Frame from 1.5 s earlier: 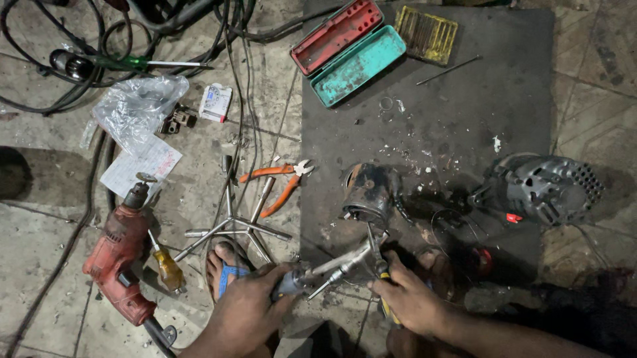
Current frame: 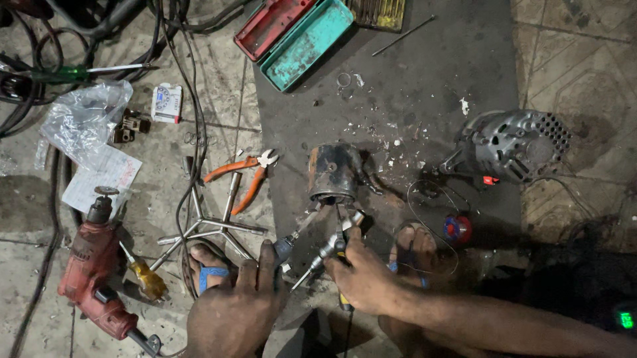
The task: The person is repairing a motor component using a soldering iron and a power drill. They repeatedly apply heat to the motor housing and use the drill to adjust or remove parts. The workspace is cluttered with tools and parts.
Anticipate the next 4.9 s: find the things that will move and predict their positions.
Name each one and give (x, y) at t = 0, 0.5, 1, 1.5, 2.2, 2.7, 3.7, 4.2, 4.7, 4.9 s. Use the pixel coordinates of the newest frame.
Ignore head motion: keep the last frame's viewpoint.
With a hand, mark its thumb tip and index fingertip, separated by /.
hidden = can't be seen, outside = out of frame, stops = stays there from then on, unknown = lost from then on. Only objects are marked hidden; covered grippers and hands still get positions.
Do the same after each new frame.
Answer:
blue-handled soldering iron: (286, 245) (287, 245) (285, 244) (290, 243) (291, 243) (291, 239) (259, 250) (238, 225) stops
yellow and black long-nose pliers: (341, 254) (338, 252) (331, 252) (330, 251) (327, 252) (327, 252) (326, 250) (325, 249) (326, 249) (332, 252)
left hand: (274, 285)/(267, 255) (276, 281)/(265, 248) (275, 281)/(265, 254) (269, 281)/(266, 244) (280, 282)/(268, 249) (270, 280)/(271, 240) (251, 282)/(237, 245) (235, 256)/(217, 232) (236, 253)/(219, 232) (230, 255)/(214, 234)
right hand: (332, 265)/(336, 259) (322, 262)/(328, 248) (316, 259)/(325, 265) (324, 268)/(324, 265) (314, 261)/(317, 259) (314, 258)/(319, 244) (313, 258)/(320, 251) (313, 259)/(317, 262) (313, 257)/(317, 256) (319, 265)/(326, 252)

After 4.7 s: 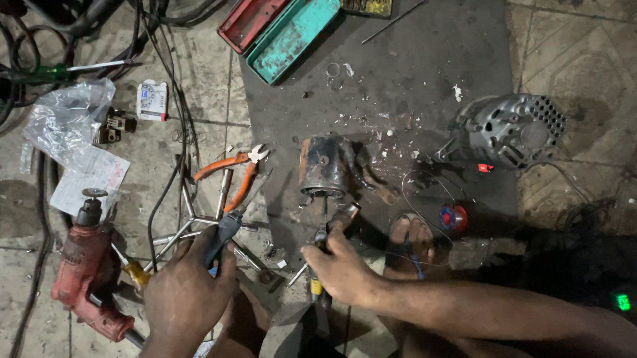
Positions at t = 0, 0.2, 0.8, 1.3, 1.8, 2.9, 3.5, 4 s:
blue-handled soldering iron: (231, 222) (228, 224) (227, 251) (246, 242) (257, 223) (242, 215) (255, 226) (261, 223)
yellow and black long-nose pliers: (320, 243) (327, 246) (350, 268) stops
left hand: (228, 250)/(211, 229) (222, 253)/(205, 232) (223, 274)/(210, 248) (239, 270)/(229, 243) (254, 258)/(239, 224) (228, 255)/(222, 223) (249, 253)/(239, 223) (257, 252)/(248, 224)
right hand: (308, 251)/(312, 250) (314, 259)/(321, 246) (379, 222)/(381, 190) (353, 203)/(306, 149) (334, 211)/(310, 149) (349, 209)/(306, 151) (354, 209)/(308, 154) (347, 209)/(311, 152)

